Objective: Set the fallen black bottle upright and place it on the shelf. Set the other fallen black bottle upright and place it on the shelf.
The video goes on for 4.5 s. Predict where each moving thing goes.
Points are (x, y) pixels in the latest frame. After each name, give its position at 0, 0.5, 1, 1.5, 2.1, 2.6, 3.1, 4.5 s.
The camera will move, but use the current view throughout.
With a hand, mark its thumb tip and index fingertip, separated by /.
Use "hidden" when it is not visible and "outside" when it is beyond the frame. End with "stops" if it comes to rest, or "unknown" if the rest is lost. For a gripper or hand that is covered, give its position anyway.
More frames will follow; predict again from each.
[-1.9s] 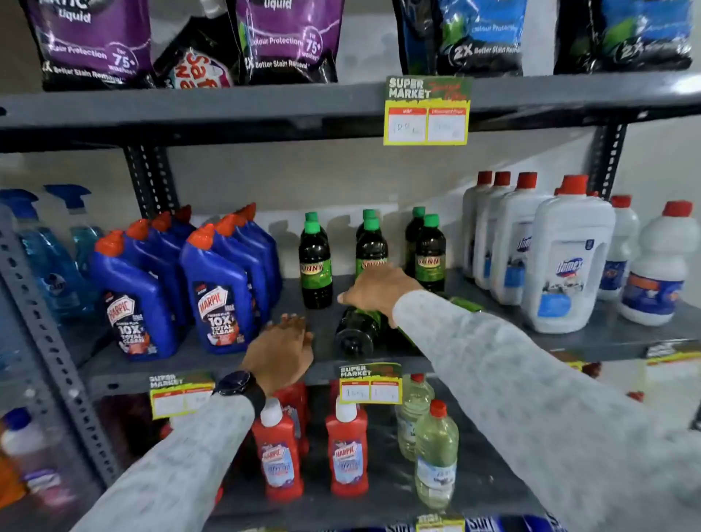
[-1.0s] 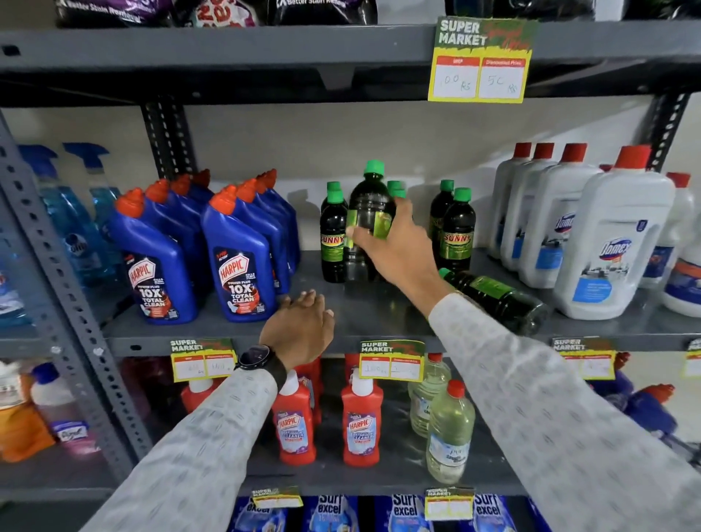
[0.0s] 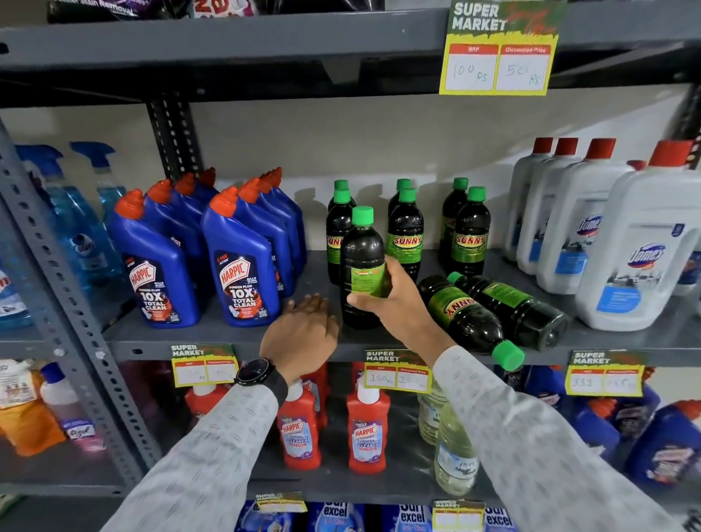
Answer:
black bottle with green cap: (466, 319) (466, 319) (466, 319) (466, 319) (466, 319) (499, 364) (465, 269) (428, 267)
right hand: (348, 301)/(366, 262) (351, 301)/(363, 263) (347, 303)/(366, 260) (342, 305)/(372, 266) (406, 263)/(417, 223) (476, 360)/(511, 341) (446, 236)/(473, 221) (399, 306)/(424, 269)

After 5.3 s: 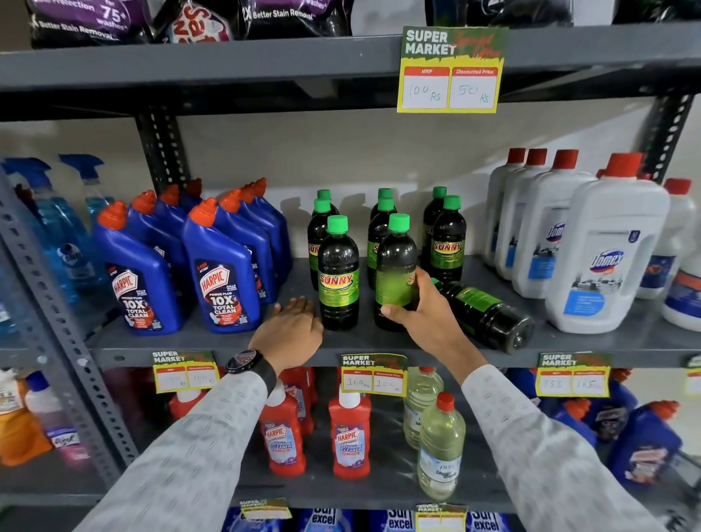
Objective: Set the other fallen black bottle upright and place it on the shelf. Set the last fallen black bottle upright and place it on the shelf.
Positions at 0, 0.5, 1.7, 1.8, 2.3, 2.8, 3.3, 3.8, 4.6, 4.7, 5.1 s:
black bottle with green cap: (486, 314) (486, 314) (486, 314) (474, 317) (480, 269) (470, 266) (465, 272) (464, 274) (468, 272) (468, 273) (477, 273)
right hand: (382, 310)/(402, 269) (385, 307)/(405, 272) (431, 277)/(452, 259) (438, 311)/(464, 285) (443, 275)/(475, 267) (429, 275)/(480, 254) (443, 292)/(468, 262) (439, 294)/(472, 262) (438, 298)/(477, 265) (438, 298)/(479, 264) (461, 287)/(506, 257)

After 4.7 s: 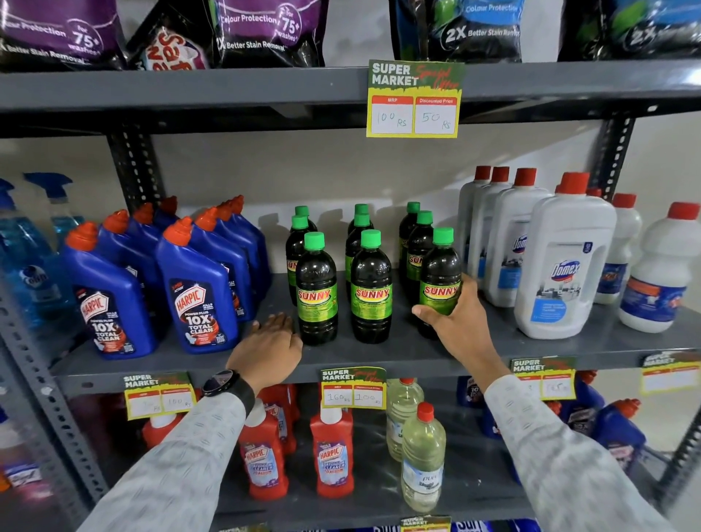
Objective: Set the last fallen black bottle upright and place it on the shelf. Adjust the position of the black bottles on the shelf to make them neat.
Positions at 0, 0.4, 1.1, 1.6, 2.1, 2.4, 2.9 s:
black bottle with green cap: (317, 292) (317, 292) (316, 291) (293, 293) stops
left hand: (295, 333)/(290, 314) (295, 326)/(299, 316) (327, 334)/(308, 295) (305, 337)/(285, 296) (299, 337)/(272, 302) (292, 343)/(274, 336) (292, 344)/(275, 337)
right hand: (414, 310)/(451, 276) (434, 299)/(475, 269) (362, 328)/(389, 292) (358, 331)/(377, 297) (378, 314)/(399, 277) (417, 310)/(463, 279) (423, 322)/(457, 294)

